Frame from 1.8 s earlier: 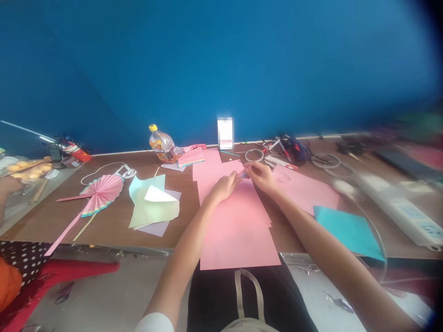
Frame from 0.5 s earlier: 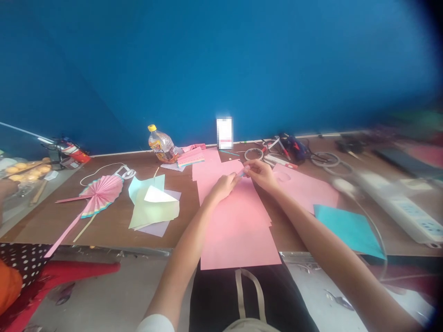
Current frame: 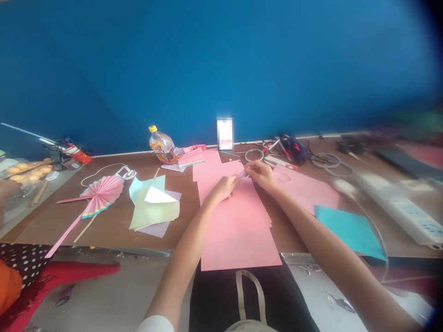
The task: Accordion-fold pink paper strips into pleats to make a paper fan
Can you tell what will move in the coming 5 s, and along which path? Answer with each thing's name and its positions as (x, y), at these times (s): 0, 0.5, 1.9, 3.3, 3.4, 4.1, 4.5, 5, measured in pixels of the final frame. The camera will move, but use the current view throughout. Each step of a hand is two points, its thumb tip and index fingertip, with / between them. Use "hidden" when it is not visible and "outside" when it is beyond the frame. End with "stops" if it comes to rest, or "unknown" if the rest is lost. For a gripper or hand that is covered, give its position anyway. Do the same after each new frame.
pleated pink paper strip: (242, 174) (241, 174) (244, 173) (246, 174) (246, 175) (247, 174) (244, 171) (248, 166)
right hand: (247, 170)/(246, 169) (245, 174)/(243, 165) (252, 167)/(250, 156) (255, 163)/(247, 164) (256, 163)/(248, 164) (259, 159)/(251, 165) (248, 170)/(245, 169) (255, 161)/(253, 164)

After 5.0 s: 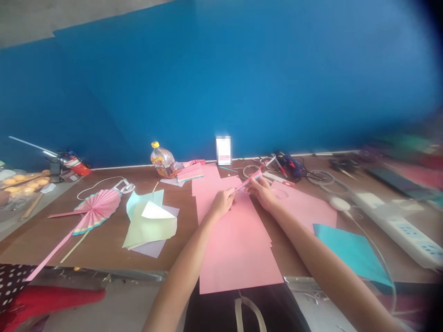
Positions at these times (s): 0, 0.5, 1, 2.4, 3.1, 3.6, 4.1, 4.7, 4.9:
pleated pink paper strip: (246, 183) (246, 188) (239, 182) (218, 172) (221, 174) (219, 173) (216, 173) (219, 173) (221, 173)
white tape roll: (251, 171) (251, 171) (251, 171) (245, 176) (237, 184) (233, 187) (231, 185) (234, 185) (236, 185)
left hand: (236, 193)/(239, 197) (244, 203)/(243, 186) (238, 193)/(235, 195) (227, 181)/(224, 175) (230, 180)/(229, 178) stops
right hand: (253, 178)/(251, 180) (252, 181)/(255, 171) (246, 185)/(244, 182) (256, 174)/(255, 178) (247, 184)/(246, 189) (242, 188)/(239, 182) (240, 191)/(238, 191) (242, 187)/(241, 185) (246, 184)/(245, 184)

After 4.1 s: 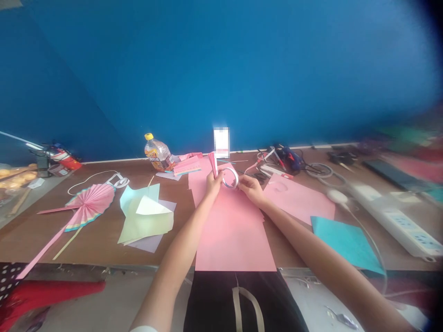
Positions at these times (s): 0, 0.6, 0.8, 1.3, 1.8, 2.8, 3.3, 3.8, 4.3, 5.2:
white tape roll: (229, 178) (232, 179) (234, 178) (231, 177) (224, 171) (230, 173) (229, 173) (234, 177) (246, 183) (248, 176)
right hand: (238, 184)/(236, 184) (240, 180)/(239, 179) (245, 177)/(244, 177) (243, 178)/(244, 176) (250, 177)/(254, 166) (247, 173)/(246, 165) (239, 183)/(237, 170) (242, 177)/(239, 180) (247, 173)/(245, 179) (244, 179)/(242, 181)

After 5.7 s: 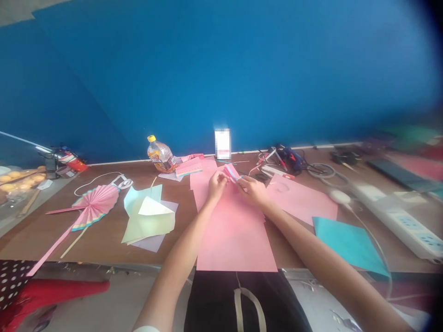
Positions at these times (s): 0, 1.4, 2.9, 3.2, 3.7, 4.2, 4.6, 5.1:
white tape roll: (248, 176) (247, 173) (252, 168) stops
left hand: (226, 179)/(226, 179) (231, 177)/(235, 174) (231, 176)/(236, 174) (232, 176)/(237, 176) stops
right hand: (240, 184)/(239, 188) (249, 177)/(247, 179) (240, 184)/(238, 186) (241, 183)/(240, 186) stops

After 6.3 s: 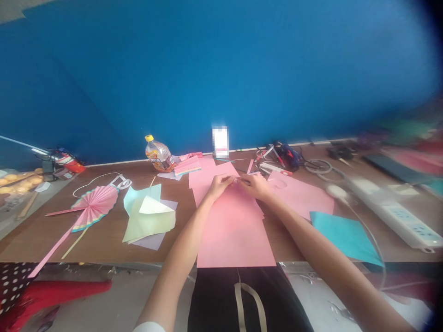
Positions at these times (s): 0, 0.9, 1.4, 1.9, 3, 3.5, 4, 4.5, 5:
pleated pink paper strip: (230, 172) (231, 174) (231, 174) (231, 174) (231, 175) (232, 177) (232, 177) (234, 177) (238, 178)
right hand: (241, 180)/(242, 185) (243, 183)/(243, 181) (238, 182)/(244, 181) (239, 182)/(243, 181) (237, 180)/(243, 183) (237, 182)/(243, 183) (239, 180)/(235, 177) (241, 179)/(237, 179) (242, 177)/(240, 177)

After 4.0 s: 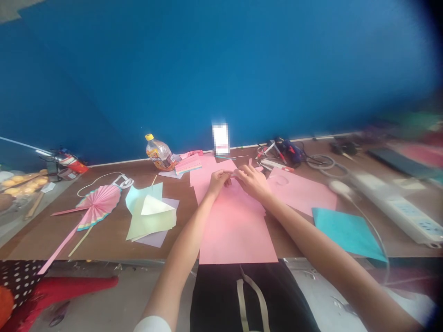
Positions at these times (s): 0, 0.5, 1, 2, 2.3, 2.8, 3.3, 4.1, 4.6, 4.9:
left hand: (230, 174)/(233, 174) (233, 173)/(235, 173) (236, 175)/(239, 175) (236, 178)/(237, 178) stops

